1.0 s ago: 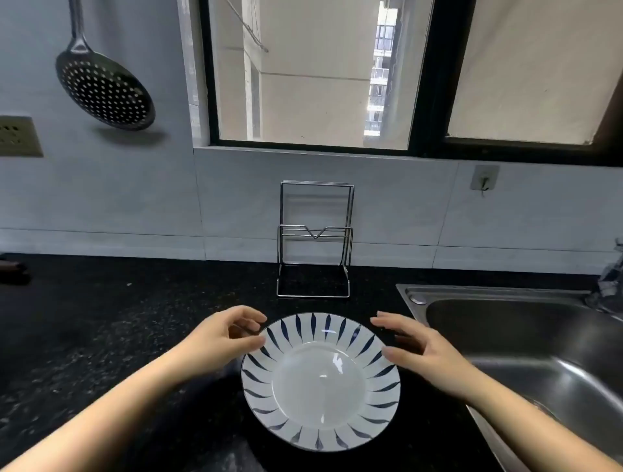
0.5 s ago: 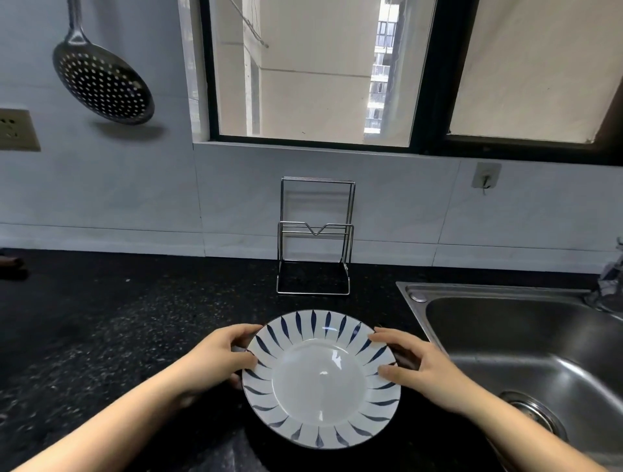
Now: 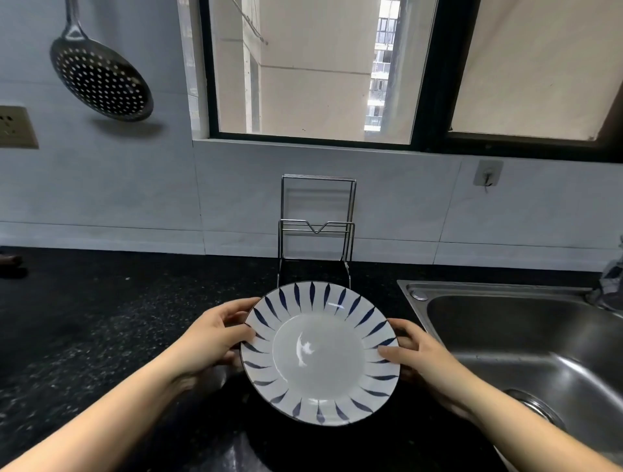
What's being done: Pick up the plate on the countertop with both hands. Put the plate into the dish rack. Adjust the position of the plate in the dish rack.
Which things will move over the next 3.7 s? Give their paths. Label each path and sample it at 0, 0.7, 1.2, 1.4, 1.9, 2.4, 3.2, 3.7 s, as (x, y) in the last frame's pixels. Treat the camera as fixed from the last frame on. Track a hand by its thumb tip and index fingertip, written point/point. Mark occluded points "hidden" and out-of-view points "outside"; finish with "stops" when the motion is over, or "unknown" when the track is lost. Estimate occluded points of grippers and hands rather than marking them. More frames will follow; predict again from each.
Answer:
white plate with blue rim pattern: (320, 353) (322, 295) (327, 215) (325, 187) (319, 147) (321, 184) (317, 233) (316, 237)
left hand: (253, 339)/(269, 304) (267, 277)/(272, 242) (269, 215)/(269, 181) (264, 191)/(262, 159) (267, 180)/(256, 148) (278, 217)/(267, 176) (275, 254)/(269, 221) (278, 252)/(271, 218)
right hand: (376, 353)/(374, 326) (375, 314)/(368, 280) (380, 229)/(374, 202) (382, 199)/(374, 170) (382, 153)/(365, 119) (380, 183)/(363, 155) (355, 215)/(351, 202) (350, 209)/(348, 216)

